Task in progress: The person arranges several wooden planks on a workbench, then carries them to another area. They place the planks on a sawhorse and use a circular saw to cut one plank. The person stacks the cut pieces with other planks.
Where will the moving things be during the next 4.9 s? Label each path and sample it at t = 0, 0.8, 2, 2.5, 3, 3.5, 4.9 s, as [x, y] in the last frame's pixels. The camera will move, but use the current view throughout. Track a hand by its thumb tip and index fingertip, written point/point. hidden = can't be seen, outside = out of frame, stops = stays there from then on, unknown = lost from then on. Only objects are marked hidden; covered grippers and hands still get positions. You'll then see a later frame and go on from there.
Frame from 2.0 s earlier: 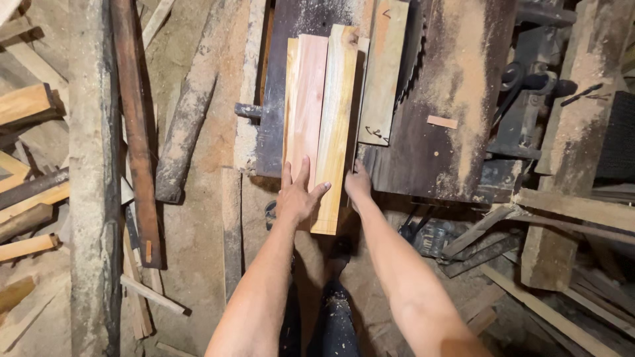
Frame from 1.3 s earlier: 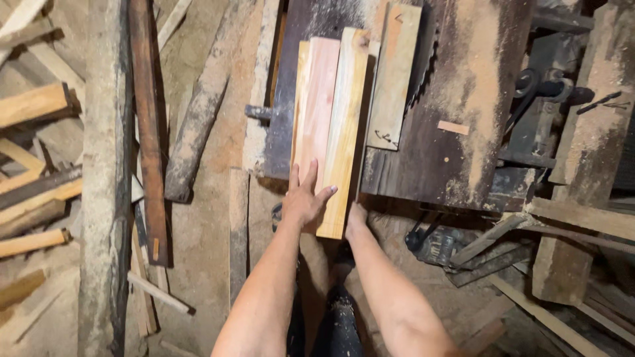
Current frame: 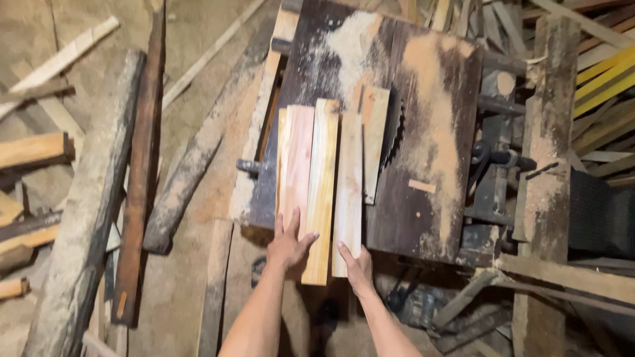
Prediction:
bundle of wooden planks: [308, 188] [311, 184] [308, 225] [310, 247] [305, 271] outside outside
pale wooden plank: [348, 193] [302, 192] hidden hidden hidden hidden hidden
left hand: [317, 234]/[294, 206] [304, 209]/[286, 184] [266, 226]/[289, 227] [284, 229]/[288, 232] [267, 284]/[277, 274] outside outside
right hand: [340, 241]/[342, 238] [303, 256]/[322, 239] [323, 221]/[310, 224] [325, 256]/[312, 256] [340, 295]/[328, 280] [276, 336]/[301, 344] outside

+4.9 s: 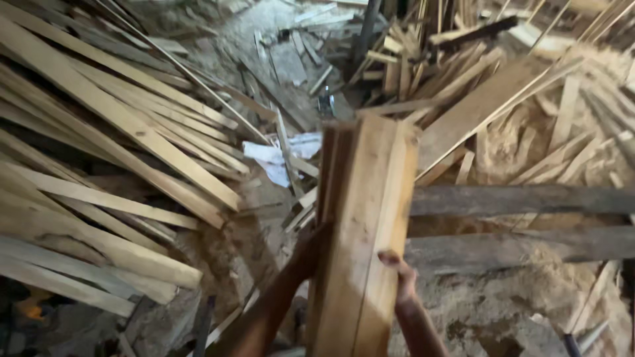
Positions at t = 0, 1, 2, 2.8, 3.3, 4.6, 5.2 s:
bundle of wooden planks: [362, 243] [287, 73] outside outside outside outside outside
left hand: [331, 215]/[335, 223] [267, 50]/[275, 63] outside outside outside outside outside
right hand: [391, 264]/[382, 259] [302, 91]/[296, 92] [325, 10]/[322, 17] outside outside outside outside

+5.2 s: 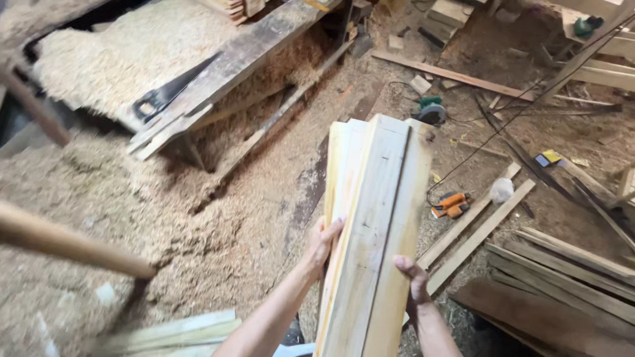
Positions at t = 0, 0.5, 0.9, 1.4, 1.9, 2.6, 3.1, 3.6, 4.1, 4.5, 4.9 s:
bundle of wooden planks: [369, 238] [369, 139] [360, 70] [299, 22] [256, 31] [244, 39] [245, 30] [247, 22] [247, 20] [247, 22] [248, 26]
left hand: [342, 217]/[343, 218] [347, 122]/[347, 129] [338, 57]/[338, 67] [279, 19]/[281, 30] [250, 34]/[252, 48] [238, 41]/[245, 67] [234, 25]/[243, 59] [234, 24]/[235, 55] [238, 22]/[242, 55] [240, 25]/[241, 57] [240, 30]/[240, 61]
right hand: [401, 260]/[386, 260] [396, 153]/[380, 152] [384, 73]/[368, 80] [318, 17]/[306, 29] [265, 10]/[261, 31] [231, 24]/[232, 41] [220, 28]/[220, 43] [253, 19]/[229, 7] [274, 21]/[242, 11] [273, 20]/[243, 14] [273, 23]/[244, 17]

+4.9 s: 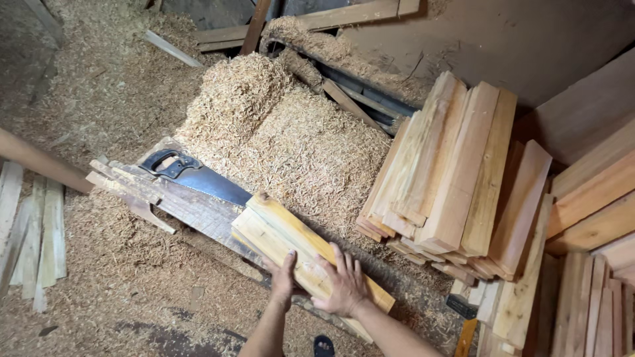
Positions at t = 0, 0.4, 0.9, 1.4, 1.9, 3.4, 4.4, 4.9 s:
bundle of wooden planks: [312, 262] [312, 261] [312, 261] [313, 261] [311, 259] [302, 264] [289, 265] [286, 262]
left hand: [291, 255]/[265, 258] [290, 251]/[261, 257] [292, 251]/[260, 256] [291, 251]/[263, 253] [292, 250]/[263, 254] [276, 219]/[259, 201] [266, 219]/[243, 200] [261, 218]/[240, 194]
right hand: [316, 306]/[319, 256] [316, 304]/[319, 253] [317, 303]/[320, 254] [317, 302]/[320, 253] [317, 303]/[319, 253] [306, 302]/[322, 258] [291, 307]/[321, 268] [287, 304]/[316, 264]

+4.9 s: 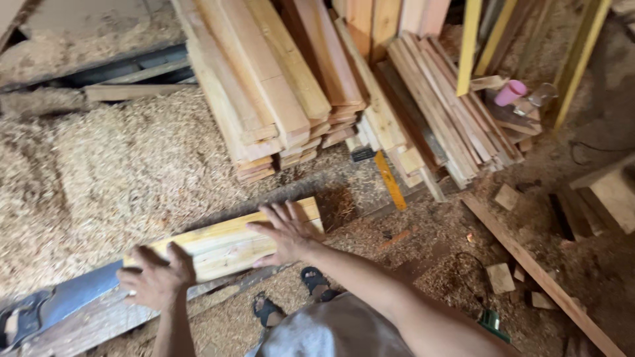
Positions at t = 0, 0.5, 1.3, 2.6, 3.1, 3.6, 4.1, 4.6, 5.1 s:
bundle of wooden planks: [226, 248] [235, 242] [239, 237] [234, 215] [237, 205] [229, 202] [233, 207] stops
left hand: [168, 244]/[128, 250] [171, 241]/[137, 244] [171, 240]/[137, 250] [131, 234]/[152, 234] [136, 220]/[156, 224] [121, 184]/[108, 190] [133, 217]/[150, 228] [141, 226]/[161, 232] [136, 216]/[159, 223]
right hand: [258, 269]/[248, 224] [260, 263]/[251, 218] [283, 206]/[290, 178] [295, 178]/[296, 189] [302, 179]/[301, 185] [302, 191]/[309, 188] [296, 172]/[298, 179] stops

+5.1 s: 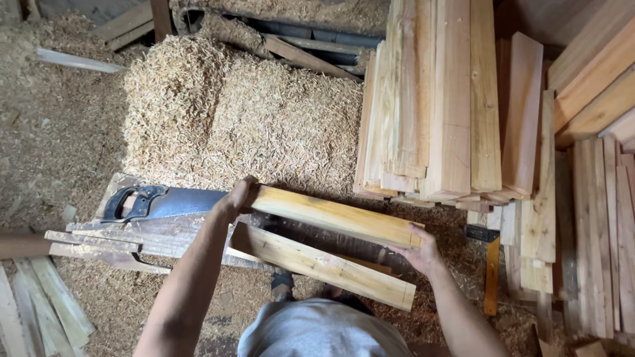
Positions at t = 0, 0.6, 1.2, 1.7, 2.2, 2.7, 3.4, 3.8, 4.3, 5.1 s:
bundle of wooden planks: [333, 216] [334, 218] [419, 175] [440, 168] [449, 109] [451, 109] [489, 82] [481, 82] [475, 77] [471, 85]
yellowish wooden plank: hidden hidden hidden hidden hidden hidden [424, 122] [422, 120] [419, 115] [432, 91]
left hand: [253, 176]/[263, 189] [257, 178]/[259, 176] [418, 33]/[417, 46] [471, 8]/[464, 37] [456, 116]/[419, 92] [448, 109]/[440, 97] [423, 136]/[403, 104] [424, 133]/[403, 102] [420, 128]/[400, 99] [369, 141]/[357, 115]
right hand: [410, 222]/[401, 224] [412, 227]/[404, 227] [470, 279]/[454, 261] [444, 256]/[430, 243] [451, 199]/[441, 205] [425, 162]/[478, 123] [481, 116]/[509, 82] [456, 129]/[486, 86] [450, 110]/[462, 97] [407, 157]/[411, 148]

